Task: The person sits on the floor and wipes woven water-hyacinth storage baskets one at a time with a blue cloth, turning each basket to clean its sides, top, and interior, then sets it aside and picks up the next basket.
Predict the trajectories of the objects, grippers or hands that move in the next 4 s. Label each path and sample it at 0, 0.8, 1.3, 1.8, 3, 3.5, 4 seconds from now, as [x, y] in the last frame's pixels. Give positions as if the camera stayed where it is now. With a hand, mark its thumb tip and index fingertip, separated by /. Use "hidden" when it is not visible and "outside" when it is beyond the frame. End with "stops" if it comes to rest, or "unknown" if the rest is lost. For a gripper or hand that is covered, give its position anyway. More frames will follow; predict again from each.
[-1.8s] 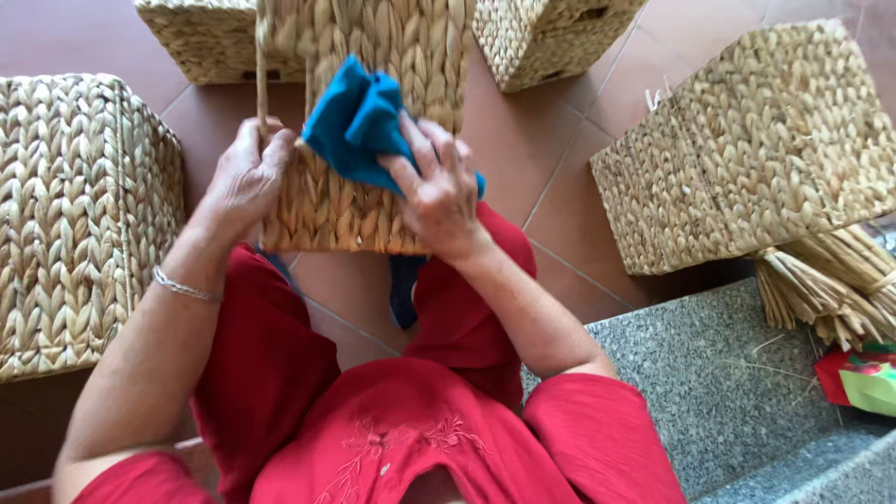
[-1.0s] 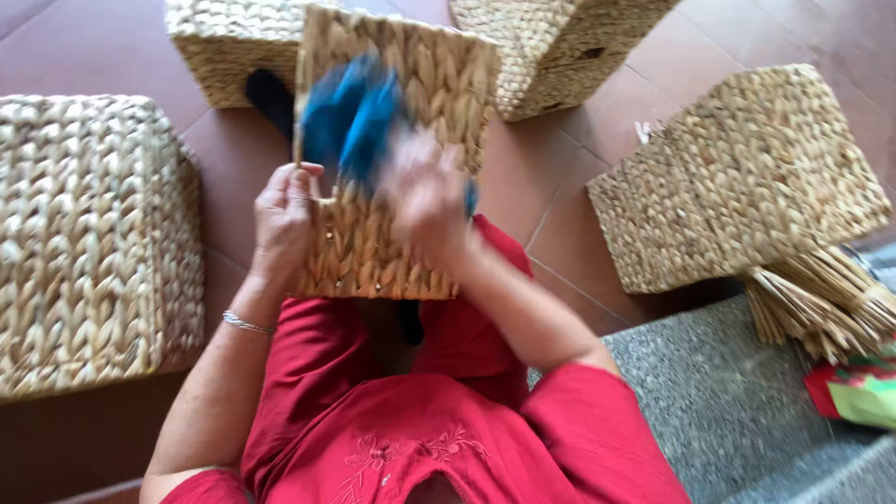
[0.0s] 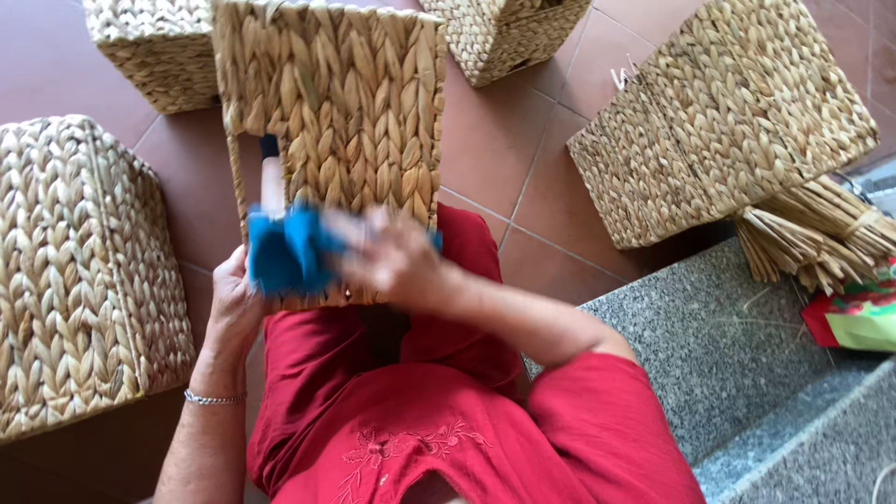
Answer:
woven water-hyacinth basket: [336, 151] [332, 146] [348, 140] [354, 149] [345, 175] [346, 172] [331, 189]
blue cloth: [294, 252] [305, 79] [316, 284] [253, 69] [315, 142] [295, 312] [310, 109]
left hand: [262, 245]/[281, 248] [250, 242]/[272, 254] [248, 243]/[274, 258] [253, 241]/[282, 244] [239, 248]/[272, 246] [220, 244]/[263, 249] [227, 249]/[261, 256]
right hand: [349, 270]/[334, 256] [375, 138]/[349, 112] [356, 302]/[333, 288] [328, 129]/[290, 92] [392, 178]/[371, 166] [340, 320]/[311, 313] [330, 145]/[306, 120]

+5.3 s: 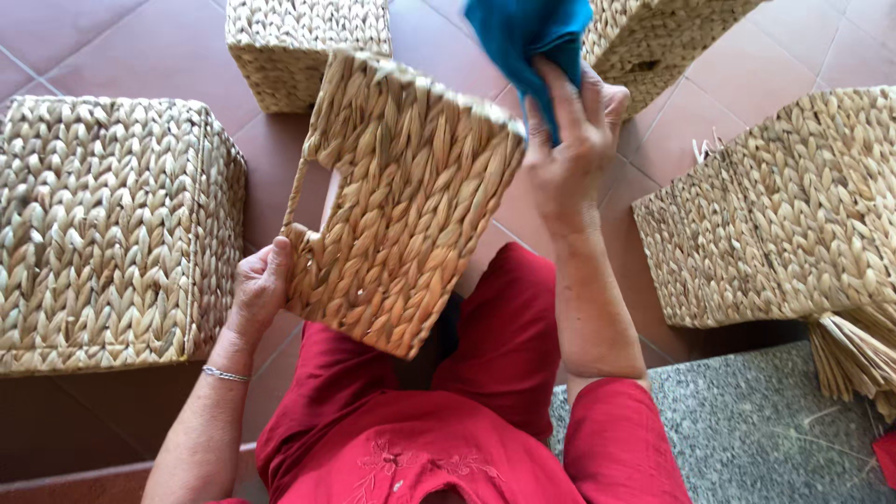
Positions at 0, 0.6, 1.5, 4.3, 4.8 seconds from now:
woven water-hyacinth basket: [396, 203] [373, 186] [427, 200] [448, 246] [447, 241]
blue cloth: [532, 39] [456, 144] [543, 183] [461, 210] [394, 259]
left hand: [283, 238]/[301, 257] [227, 92]/[271, 108] [439, 64]/[452, 39] [353, 206]/[340, 223] [347, 205]/[334, 222]
right hand: [531, 112]/[529, 78] [456, 189]/[461, 164] [541, 217]/[548, 199] [483, 256]/[479, 238] [426, 297]/[422, 278]

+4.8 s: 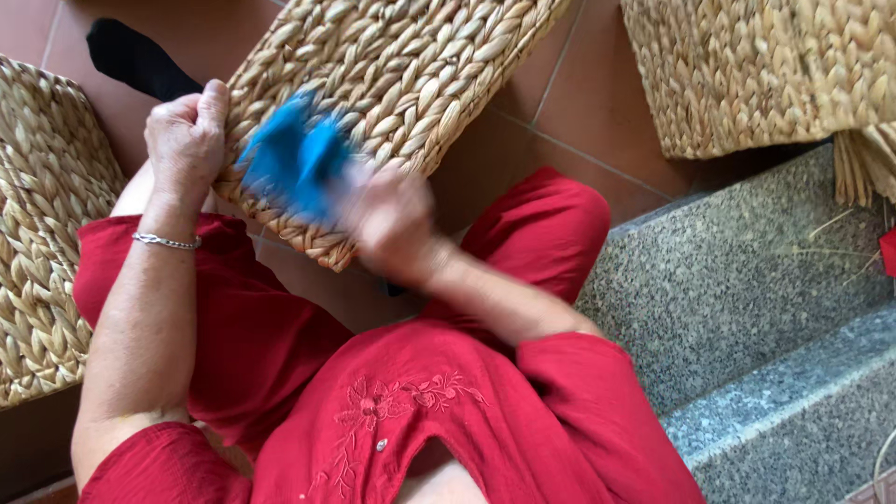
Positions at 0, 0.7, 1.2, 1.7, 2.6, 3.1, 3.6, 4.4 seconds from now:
woven water-hyacinth basket: [378, 98] [390, 70] [384, 41] [407, 11] [382, 15] [393, 16] [391, 43] [382, 88]
blue cloth: [297, 157] outside outside [270, 136] outside [292, 85] outside outside
left hand: [220, 86]/[219, 114] [197, 62]/[231, 98] [255, 54]/[261, 70] [229, 19]/[259, 44] [247, 15]/[262, 40] [252, 26]/[266, 51] [256, 51]/[266, 76] [234, 89]/[230, 111]
right hand: [359, 194]/[344, 171] [391, 78]/[386, 29] outside [343, 144]/[310, 125] [434, 5]/outside [358, 132]/[331, 104] outside outside

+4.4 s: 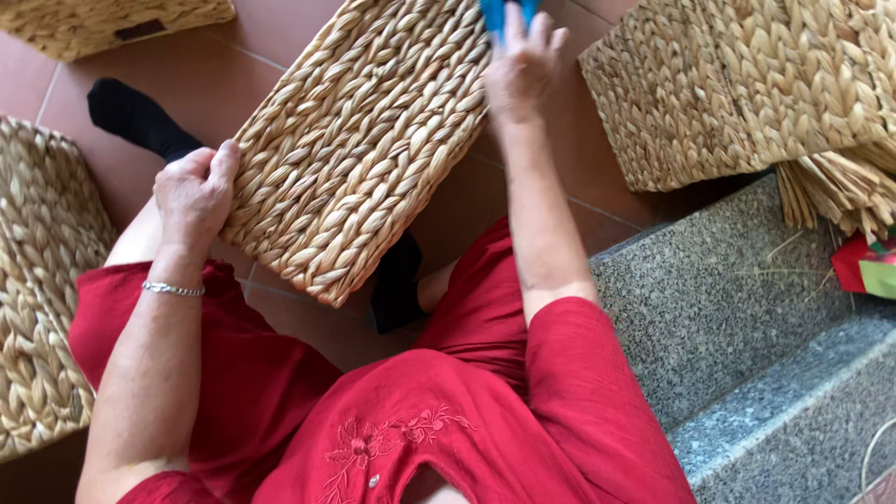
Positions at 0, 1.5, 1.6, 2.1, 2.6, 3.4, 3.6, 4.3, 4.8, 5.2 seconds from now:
woven water-hyacinth basket: [367, 140] [371, 137] [362, 138] [370, 123] [340, 130] [403, 171] [408, 159] [396, 146] [406, 131] [401, 105]
blue cloth: [507, 14] [370, 31] outside [272, 289] [492, 17] [553, 34] [408, 128] [533, 15] [417, 84] [371, 107]
left hand: [230, 144]/[224, 164] [228, 149]/[222, 182] [236, 151]/[229, 183] [215, 147]/[212, 178] [204, 157]/[203, 185] [302, 220]/[286, 240] [280, 196]/[268, 206] [303, 180]/[296, 201] [291, 178]/[295, 189] [280, 137]/[288, 152]
right hand: [496, 34]/outside [405, 74]/[401, 51] [471, 5]/outside [325, 297]/[309, 283] [489, 72]/[494, 36] [526, 68]/[546, 42] [432, 194]/[428, 166] [509, 83]/[527, 49] [454, 132]/[442, 109] [409, 171]/[401, 135]

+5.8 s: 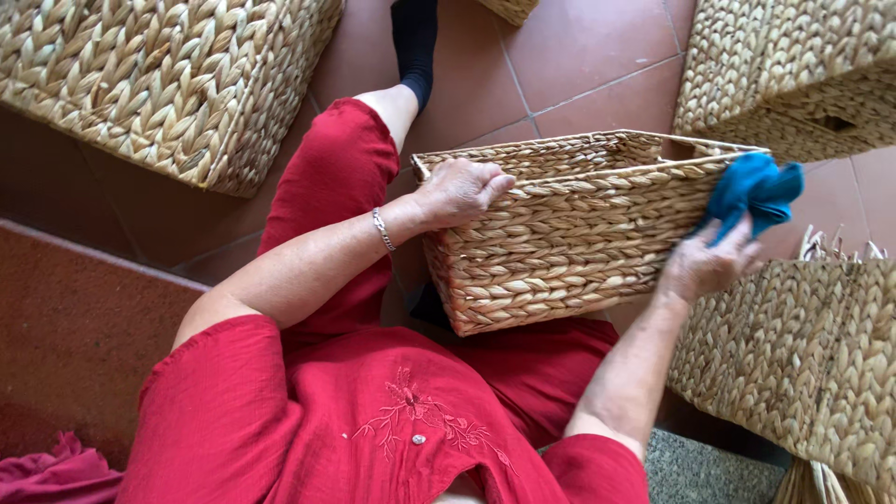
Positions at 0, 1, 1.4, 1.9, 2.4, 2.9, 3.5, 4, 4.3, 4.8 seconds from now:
woven water-hyacinth basket: [581, 231] [583, 219] [586, 200] [601, 225] [547, 251] [528, 239] [542, 228] [608, 238] [593, 231] [619, 279]
blue cloth: [752, 193] [651, 207] [605, 187] [478, 241] [703, 242] [565, 245] [719, 269] [818, 400] [723, 407] [578, 403]
left hand: [509, 179]/[496, 188] [497, 167]/[477, 170] [503, 150]/[489, 154] [500, 179]/[477, 194] [450, 191]/[432, 201] [427, 175]/[406, 180] [500, 154]/[478, 153] [516, 141]/[500, 138] [530, 125]/[534, 119] [740, 183]/[655, 201]
right hand: [713, 219]/[738, 204] [613, 252]/[633, 237] [598, 238]/[601, 212] [500, 290]/[492, 266] [719, 239]/[745, 234] [559, 291]/[564, 283] [720, 281]/[709, 264] [781, 419]/[805, 408] [684, 444]/[715, 437] [548, 450]/[579, 443]

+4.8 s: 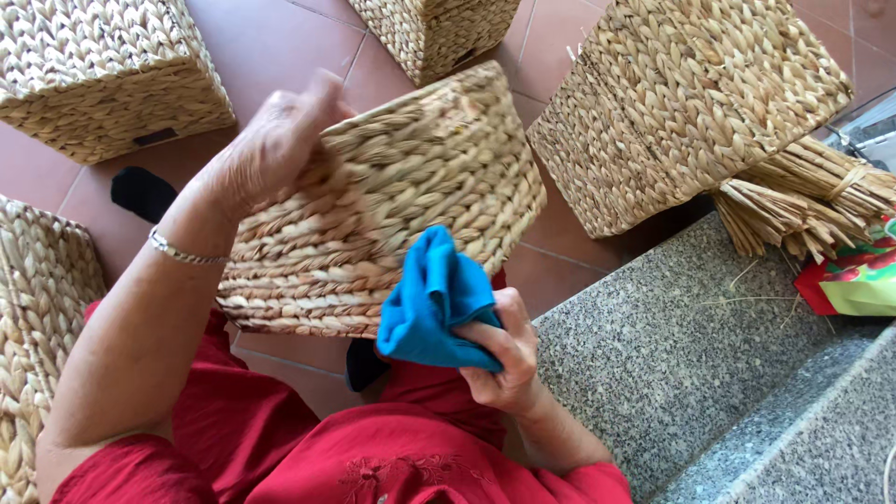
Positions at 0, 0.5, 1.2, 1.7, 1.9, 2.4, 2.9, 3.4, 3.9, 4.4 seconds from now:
woven water-hyacinth basket: [381, 207] [388, 164] [352, 175] [377, 162] [355, 173] [369, 150] [360, 149] [341, 154] [357, 139] [351, 143]
blue cloth: [437, 302] [402, 307] [463, 82] [332, 215] [463, 67] [328, 191] [411, 119] [489, 37] [359, 155] [389, 156]
left hand: [341, 96]/[356, 144] [326, 155]/[325, 159] [296, 183]/[307, 194] [288, 182]/[296, 203] [289, 180]/[297, 196] [275, 155]/[289, 166] [289, 142]/[296, 156] [289, 154]/[294, 168] [288, 136]/[294, 142] [278, 121]/[289, 145]
right hand: [452, 350]/[459, 326] [420, 335]/[422, 316] [465, 144]/[477, 108] [376, 257]/[363, 234] [446, 109]/[468, 74] [388, 237]/[364, 206] [420, 188]/[423, 149] [471, 93]/[490, 58] [401, 210]/[381, 169] [403, 227]/[399, 181]

